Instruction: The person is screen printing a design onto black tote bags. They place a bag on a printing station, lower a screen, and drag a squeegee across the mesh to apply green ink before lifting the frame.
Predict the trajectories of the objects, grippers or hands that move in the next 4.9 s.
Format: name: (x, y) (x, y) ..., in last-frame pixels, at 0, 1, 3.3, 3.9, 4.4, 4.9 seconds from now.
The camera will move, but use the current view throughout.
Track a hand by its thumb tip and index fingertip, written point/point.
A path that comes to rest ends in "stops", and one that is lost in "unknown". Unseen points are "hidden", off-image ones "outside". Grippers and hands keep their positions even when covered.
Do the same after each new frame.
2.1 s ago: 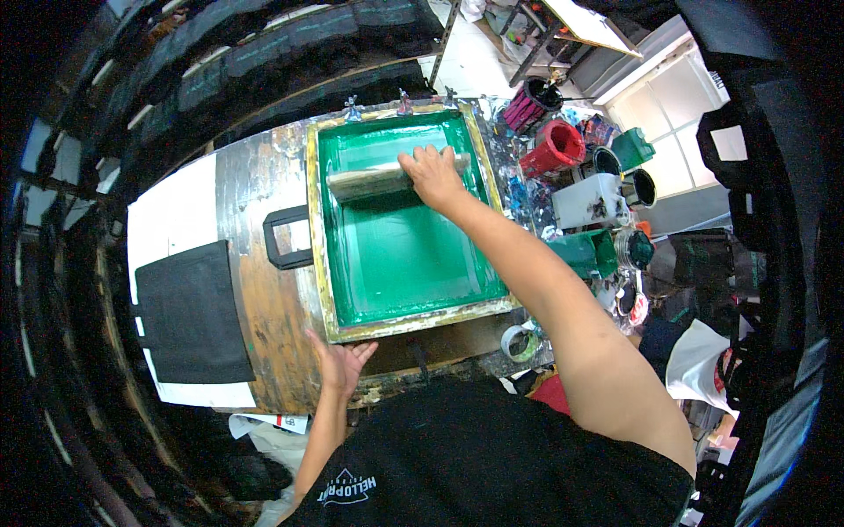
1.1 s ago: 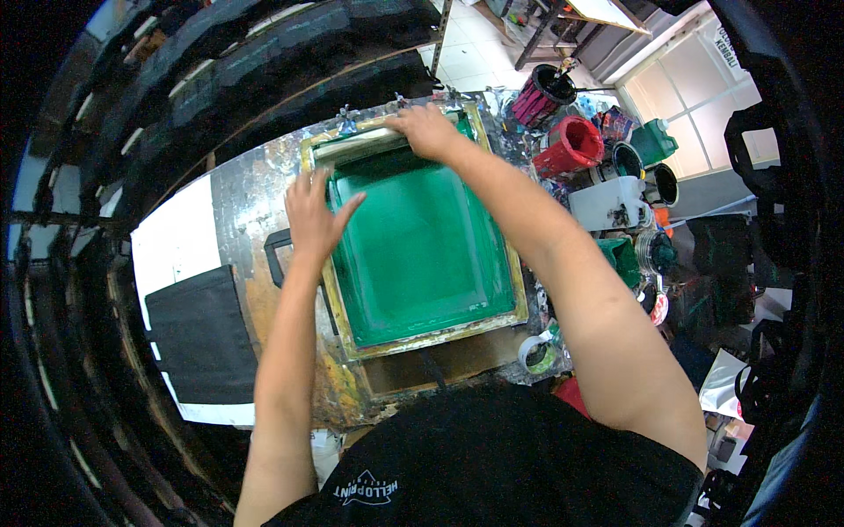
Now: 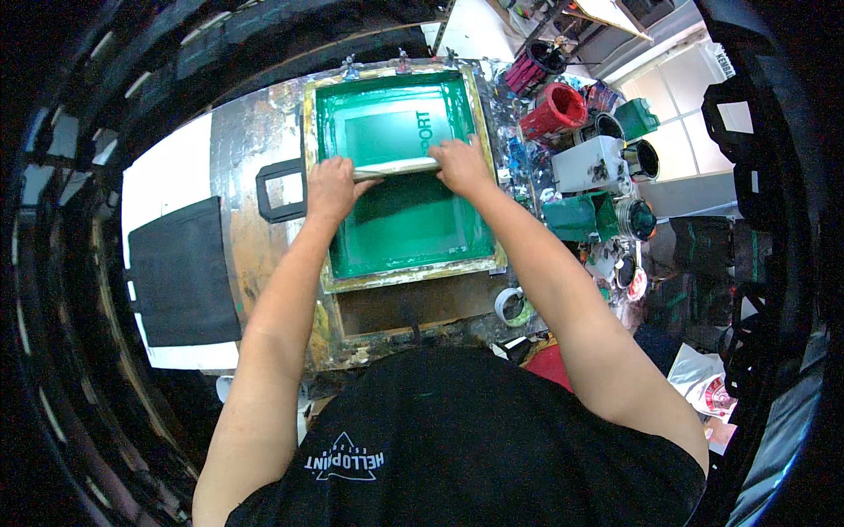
wooden squeegee: (396, 169) (394, 251) (370, 45) (364, 66) (386, 51) (389, 43)
screen printing frame with green mesh: (401, 178) (401, 178) (412, 89) (403, 103) (408, 91) (394, 87)
black tote bag: (280, 191) (280, 191) (392, 181) (240, 207) (169, 179) (169, 179)
left hand: (373, 182)/(347, 174) (374, 273)/(341, 233) (310, 211)/(298, 191) (164, 212)/(158, 212) (241, 309)/(204, 298) (223, 307)/(212, 296)
right hand: (442, 173)/(436, 156) (445, 252)/(437, 229) (411, 37)/(458, 22) (416, 60)/(456, 41) (433, 52)/(468, 24) (450, 37)/(473, 13)

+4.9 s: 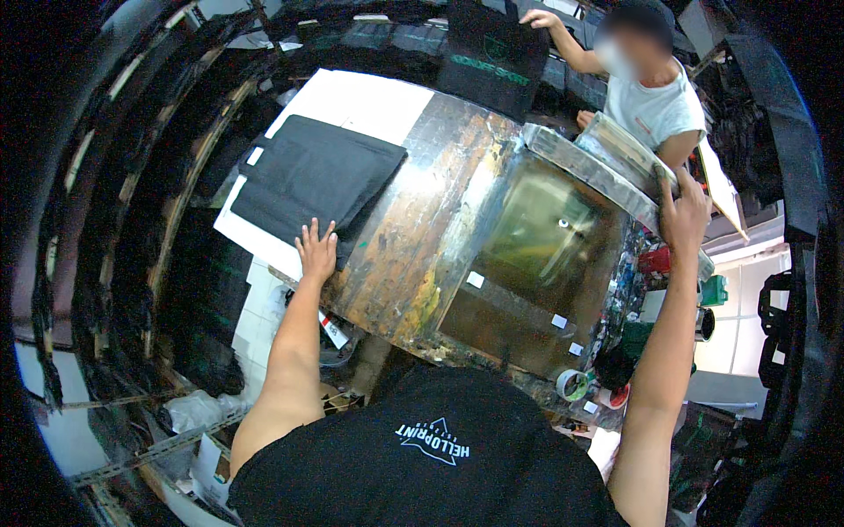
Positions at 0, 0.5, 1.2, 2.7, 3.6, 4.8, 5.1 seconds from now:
wooden squeegee: (626, 157) (627, 154) (633, 156) (566, 253) (531, 277) (566, 174) (565, 173)
screen printing frame with green mesh: (600, 182) (608, 180) (609, 187) (572, 230) (553, 243) stops
black tote bag: (316, 182) (408, 193) (491, 209) (464, 184) stops
left hand: (335, 236)/(331, 221) (476, 229)/(466, 214) (494, 308)/(505, 262) (459, 219)/(487, 235) (450, 259)/(465, 275) (457, 247)/(449, 292) (544, 189)/(530, 174)
right hand: (661, 177)/(674, 171) (660, 175)/(675, 169) (661, 157)/(675, 181) (589, 277)/(605, 252) (557, 297)/(562, 279) (587, 184)/(589, 165) (586, 187)/(584, 174)

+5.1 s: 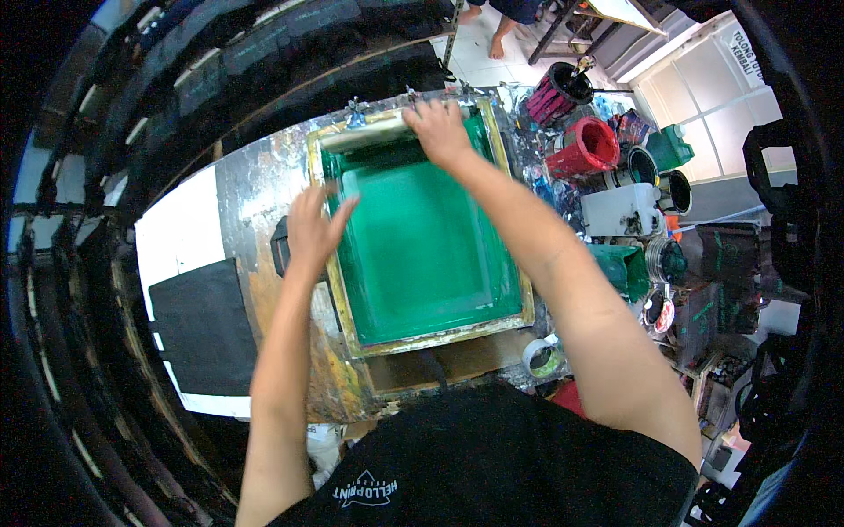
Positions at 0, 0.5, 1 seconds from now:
wooden squeegee: (385, 133) (397, 135) (408, 196)
left hand: (356, 200)/(331, 193) (378, 151)/(342, 143) (390, 214)/(355, 205)
right hand: (422, 127)/(408, 115) (436, 138)/(430, 120) (453, 194)/(449, 180)

